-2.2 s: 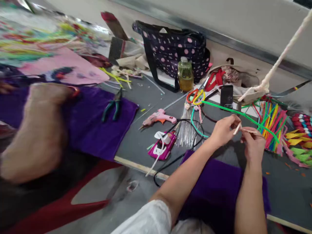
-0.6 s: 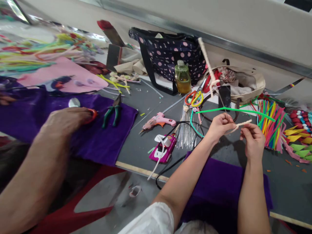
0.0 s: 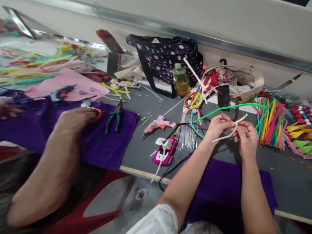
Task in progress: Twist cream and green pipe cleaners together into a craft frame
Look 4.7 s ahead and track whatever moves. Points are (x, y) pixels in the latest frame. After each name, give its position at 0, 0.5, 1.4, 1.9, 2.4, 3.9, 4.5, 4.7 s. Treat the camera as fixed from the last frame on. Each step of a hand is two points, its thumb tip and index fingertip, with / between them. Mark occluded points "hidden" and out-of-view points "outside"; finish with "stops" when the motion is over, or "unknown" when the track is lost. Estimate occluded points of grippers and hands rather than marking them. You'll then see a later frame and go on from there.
cream and green pipe cleaner wire frame: (226, 114) (228, 115) (234, 116) (231, 114) (230, 113) (229, 113) (230, 111) (233, 112)
left hand: (236, 123)/(229, 121) (238, 129)/(232, 124) (243, 131)/(239, 126) (244, 130)/(237, 126) (243, 129)/(236, 125) (237, 121)/(234, 122) (237, 123)/(238, 122) (238, 125)/(240, 124)
right hand: (239, 127)/(240, 124) (239, 129)/(239, 128) (243, 129)/(243, 132) (245, 128)/(243, 132) (245, 128)/(243, 130) (241, 129)/(240, 131) (240, 129)/(238, 130) (242, 128)/(241, 129)

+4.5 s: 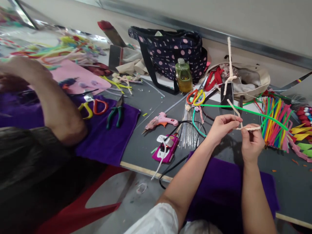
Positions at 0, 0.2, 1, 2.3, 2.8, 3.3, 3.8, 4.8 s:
cream and green pipe cleaner wire frame: (235, 110) (238, 112) (238, 111) (242, 113) (242, 115) (242, 113) (244, 111) (237, 113)
left hand: (241, 123)/(242, 122) (243, 125)/(245, 125) (241, 124)/(242, 127) (237, 124)/(244, 115) (225, 112)/(224, 113) (235, 123)/(233, 108) (238, 124)/(235, 107) (237, 123)/(236, 113)
right hand: (244, 129)/(243, 130) (247, 128)/(246, 130) (246, 129)/(245, 130) (247, 125)/(246, 127) (246, 126)/(246, 127) (247, 125)/(245, 126) (241, 127)/(241, 126) (237, 129)/(237, 128)

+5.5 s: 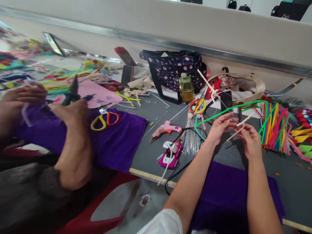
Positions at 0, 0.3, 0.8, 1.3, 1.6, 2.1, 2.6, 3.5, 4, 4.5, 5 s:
cream and green pipe cleaner wire frame: (228, 112) (234, 114) (234, 116) (235, 117) (231, 122) (226, 120) (226, 121) (227, 121) (225, 125) stops
left hand: (232, 121)/(234, 114) (236, 123)/(240, 118) (239, 128)/(243, 121) (235, 135)/(244, 121) (242, 135)/(241, 131) (243, 132)/(238, 135) (243, 135)/(239, 136) (244, 137)/(241, 139) (245, 134)/(240, 138) (249, 135)/(241, 139) (247, 136)/(241, 138)
right hand: (242, 130)/(242, 126) (248, 128)/(247, 128) (248, 129)/(249, 128) (252, 129)/(251, 129) (245, 131)/(244, 130) (242, 131)/(241, 130) (241, 132)/(240, 133) (244, 135)/(242, 132) (243, 132)/(242, 131) (244, 132)/(243, 134) (245, 132)/(244, 134)

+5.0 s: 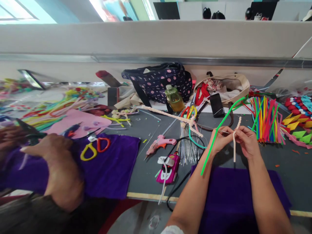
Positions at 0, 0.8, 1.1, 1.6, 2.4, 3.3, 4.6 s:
cream and green pipe cleaner wire frame: (217, 129) (218, 128) (218, 130) (220, 132) (225, 126) (222, 124) (216, 124)
left hand: (239, 135)/(234, 137) (239, 133)/(236, 137) (238, 134)/(231, 138) (237, 135)/(229, 140) (237, 134)/(233, 134) (236, 132)/(236, 129) (237, 133)/(237, 126)
right hand: (236, 131)/(236, 133) (238, 130)/(238, 132) (236, 131)/(237, 131) (234, 132)/(234, 133) (239, 127)/(240, 131) (237, 128)/(238, 131) (236, 129)/(237, 122)

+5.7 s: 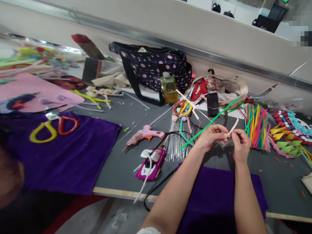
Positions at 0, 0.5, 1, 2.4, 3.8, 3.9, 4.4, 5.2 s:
cream and green pipe cleaner wire frame: (213, 122) (213, 121) (219, 122) (211, 124) (214, 127) (215, 128) (216, 130) (220, 131)
left hand: (229, 135)/(227, 133) (232, 135)/(232, 130) (234, 141)/(233, 139) (226, 132)/(226, 132) (229, 132)/(229, 132) (229, 132)/(230, 132) (230, 132)/(230, 132) (229, 132)/(227, 132)
right hand: (233, 133)/(232, 134) (232, 130)/(231, 130) (238, 128)/(235, 132) (227, 129)/(227, 130) (231, 131)/(231, 130) (230, 132)/(230, 130) (229, 130)/(230, 130) (228, 127)/(229, 129)

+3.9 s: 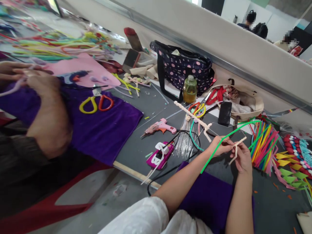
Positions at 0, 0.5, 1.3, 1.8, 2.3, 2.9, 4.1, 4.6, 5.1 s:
cream and green pipe cleaner wire frame: (223, 139) (223, 141) (226, 143) (226, 134) (225, 135) (226, 134) (221, 135) (221, 136) (224, 139)
left hand: (236, 148)/(236, 147) (237, 148)/(237, 148) (235, 147)/(233, 146) (234, 146)/(235, 141) (238, 150)/(237, 142) (234, 146)/(232, 135) (237, 152)/(233, 152) stops

